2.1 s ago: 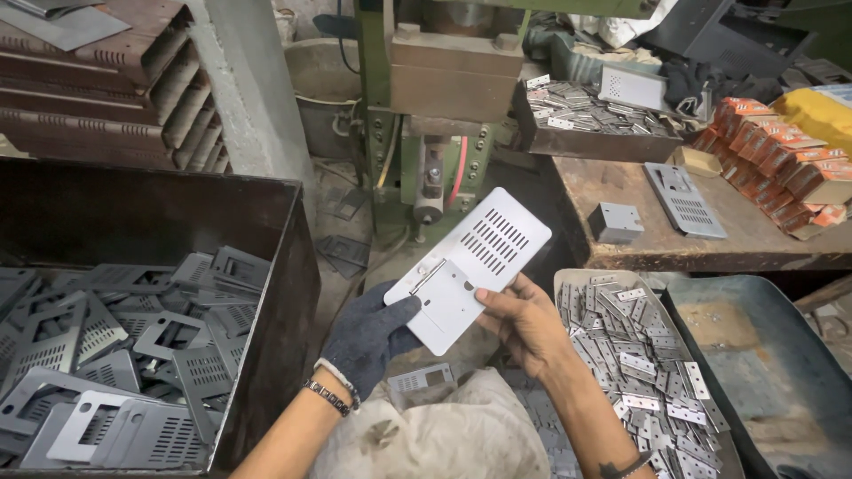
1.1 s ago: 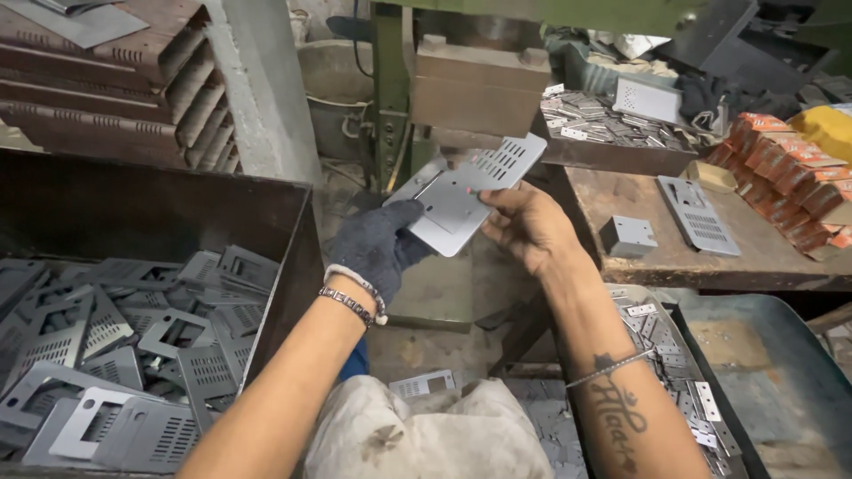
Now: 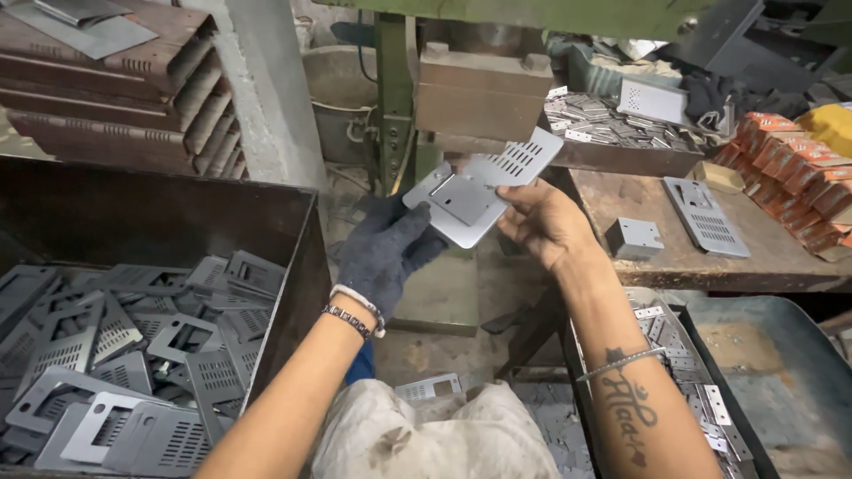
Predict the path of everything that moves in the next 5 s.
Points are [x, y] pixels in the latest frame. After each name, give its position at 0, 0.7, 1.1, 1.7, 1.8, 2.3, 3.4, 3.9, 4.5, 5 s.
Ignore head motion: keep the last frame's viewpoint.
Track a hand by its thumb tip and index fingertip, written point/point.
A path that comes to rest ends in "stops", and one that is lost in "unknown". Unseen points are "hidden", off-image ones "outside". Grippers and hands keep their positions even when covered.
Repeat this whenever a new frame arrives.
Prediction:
gray slotted metal panel: [482, 186] [487, 210] [516, 244] [505, 279] [504, 284] [518, 278] [519, 281] [524, 308] [511, 295] [550, 261]
small notched metal flap: [463, 198] [423, 187] [445, 241] [465, 281] [469, 286] [460, 271] [456, 288] [468, 313] [451, 294] [467, 305]
left hand: [419, 214]/[421, 196] [433, 204]/[425, 197] [441, 246]/[443, 245] [447, 293]/[461, 275] [447, 299]/[461, 277] [455, 282]/[451, 271] [451, 290]/[444, 282] [451, 321]/[445, 300] [459, 299]/[443, 301] [457, 294]/[448, 312]
right hand: [506, 191]/[506, 175] [527, 213]/[514, 197] [545, 232]/[527, 222] [520, 257]/[507, 262] [519, 259]/[505, 264] [539, 243]/[527, 239] [543, 244]/[527, 244] [530, 261]/[515, 274] [532, 253]/[518, 255] [564, 243]/[558, 236]

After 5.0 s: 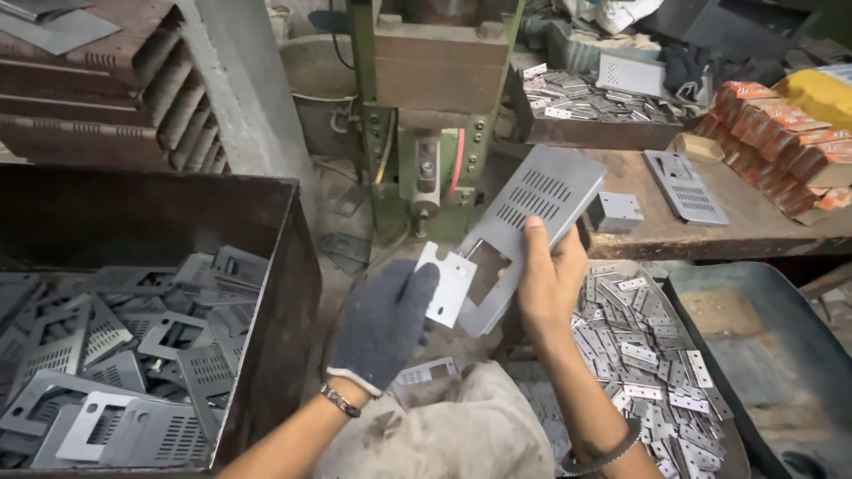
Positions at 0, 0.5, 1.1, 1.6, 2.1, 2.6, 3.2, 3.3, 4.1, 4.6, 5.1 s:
gray slotted metal panel: [523, 237] [528, 247] [524, 252] [491, 264] [487, 262] [503, 254] [501, 259] [498, 266] [484, 284] [486, 272] [479, 279]
small notched metal flap: [445, 283] [421, 264] [417, 270] [407, 301] [404, 308] [351, 310] [366, 323] [369, 325] [391, 344] [397, 347] [402, 349]
left hand: [434, 274]/[427, 293] [398, 260]/[414, 262] [397, 260]/[413, 254] [388, 268]/[413, 268] [391, 270]/[416, 272] [349, 254]/[361, 267] [452, 282]/[439, 244] [450, 284]/[445, 252] [431, 283]/[455, 294] [437, 274]/[440, 298] [431, 278]/[442, 298]
right hand: [537, 219]/[532, 213] [554, 228]/[543, 221] [553, 230]/[540, 225] [522, 234]/[507, 232] [513, 240]/[498, 235] [523, 243]/[510, 238] [509, 261]/[500, 253] [509, 261]/[498, 251] [514, 252]/[499, 248] [499, 251]/[492, 242] [483, 267]/[479, 254]

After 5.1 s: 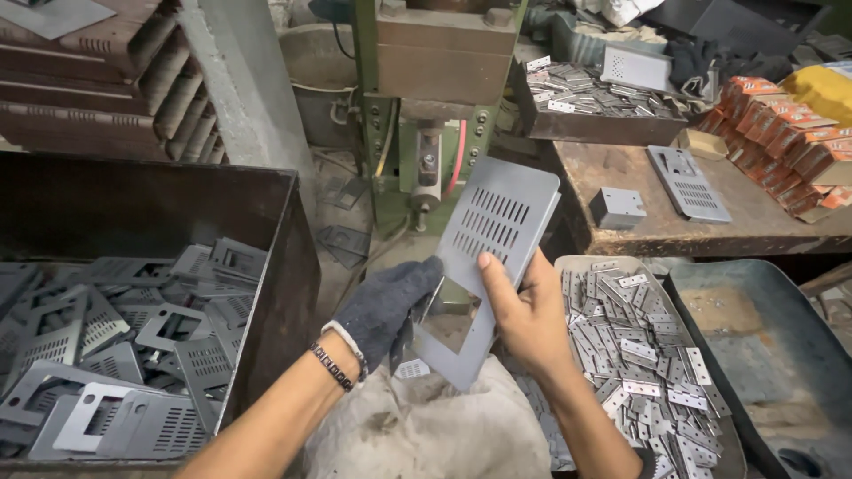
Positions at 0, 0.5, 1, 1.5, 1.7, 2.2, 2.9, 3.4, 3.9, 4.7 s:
gray slotted metal panel: [482, 270] [491, 258] [506, 242] [510, 236] [483, 230] [457, 238] [459, 232] [466, 242] [479, 237] [480, 233]
small notched metal flap: [402, 339] [384, 346] hidden hidden hidden hidden hidden hidden hidden hidden
small notched metal flap: [623, 201] [623, 201] [623, 201] [623, 201] [623, 201] [623, 201] [623, 201] [623, 201] [626, 197] [492, 261]
left hand: [433, 268]/[443, 289] [411, 260]/[444, 279] [478, 307]/[482, 272] [454, 307]/[456, 275] [436, 288]/[443, 274] [418, 288]/[433, 271] [418, 286]/[434, 268] [427, 292]/[443, 273] [439, 286]/[454, 268] [439, 284]/[458, 269]
right hand: [487, 258]/[483, 245] [527, 239]/[506, 240] [535, 244]/[495, 250] [550, 235]/[512, 238] [531, 238]/[505, 235] [588, 337]/[599, 322] [577, 291]/[583, 289] [606, 322]/[614, 313] [600, 215]/[652, 213] [484, 308]/[500, 239]

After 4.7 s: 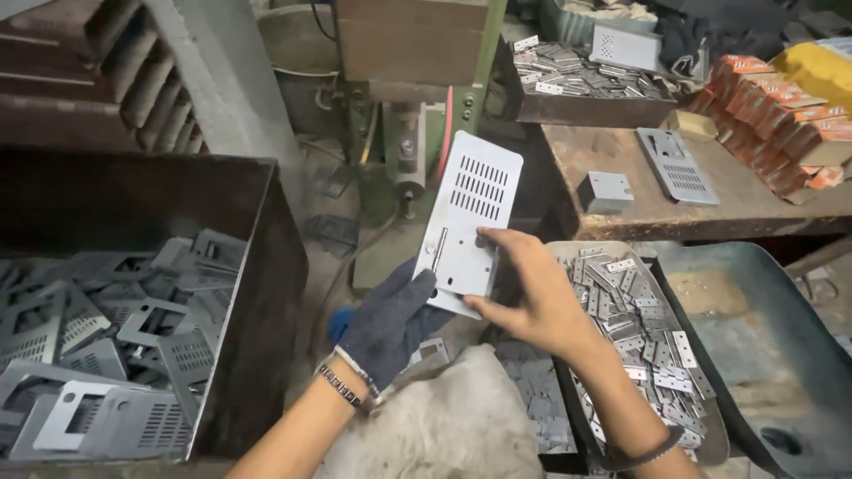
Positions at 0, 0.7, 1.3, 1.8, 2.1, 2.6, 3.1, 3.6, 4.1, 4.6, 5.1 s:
gray slotted metal panel: [467, 224] [452, 238] [454, 240] [458, 242] [459, 228] [439, 153] [436, 143] stops
small notched metal flap: [466, 262] [430, 288] [429, 286] [434, 289] [430, 274] [421, 171] [421, 157] [416, 160] [421, 168] [420, 156] [423, 152]
left hand: [426, 277]/[446, 260] [408, 286]/[426, 272] [405, 285]/[419, 277] [410, 290]/[422, 279] [413, 277]/[424, 265] [406, 179]/[417, 181] [408, 168]/[414, 167] [400, 171]/[406, 167] [401, 175]/[406, 172] [406, 188]/[408, 172] [410, 181]/[408, 162]
right hand: [472, 301]/[488, 230] [479, 258]/[482, 243] [479, 260]/[486, 248] [481, 263]/[490, 248] [488, 248]/[495, 234] [474, 153]/[469, 146] [471, 144]/[465, 136] [465, 144]/[461, 139] [464, 146]/[462, 136] [471, 141]/[468, 133] [473, 132]/[474, 125]

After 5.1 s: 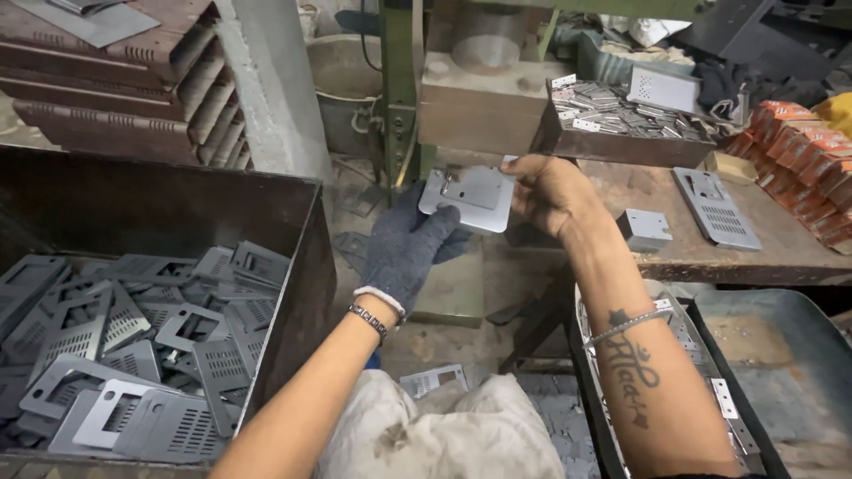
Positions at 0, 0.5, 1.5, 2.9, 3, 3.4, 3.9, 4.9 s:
gray slotted metal panel: [473, 180] [475, 170] [511, 181] [527, 251] [524, 254] [515, 255] [536, 271] [522, 275]
small notched metal flap: [474, 189] [475, 181] [492, 202] [452, 230] [453, 233] [459, 244] [467, 257] [484, 294]
left hand: [451, 212]/[449, 193] [451, 207]/[449, 189] [460, 237]/[458, 205] [465, 240]/[451, 226] [465, 240]/[452, 227] [464, 235]/[453, 228] [461, 275]/[453, 259] [461, 302]/[415, 237]
right hand: [510, 166]/[511, 159] [507, 163]/[503, 154] [543, 178]/[532, 169] [531, 248]/[535, 234] [523, 255]/[526, 243] [511, 261]/[513, 262] [557, 245]/[558, 230] [565, 255]/[556, 240]

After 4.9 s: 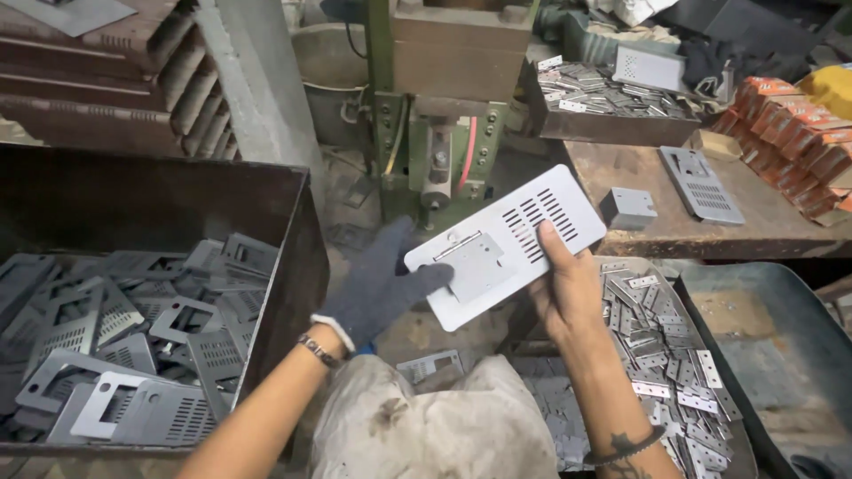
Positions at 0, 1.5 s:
gray slotted metal panel: [506, 247] [524, 289]
small notched metal flap: [470, 267] [495, 305]
left hand: [447, 276]/[400, 215] [417, 275]/[401, 251]
right hand: [547, 226]/[539, 213] [574, 274]/[566, 267]

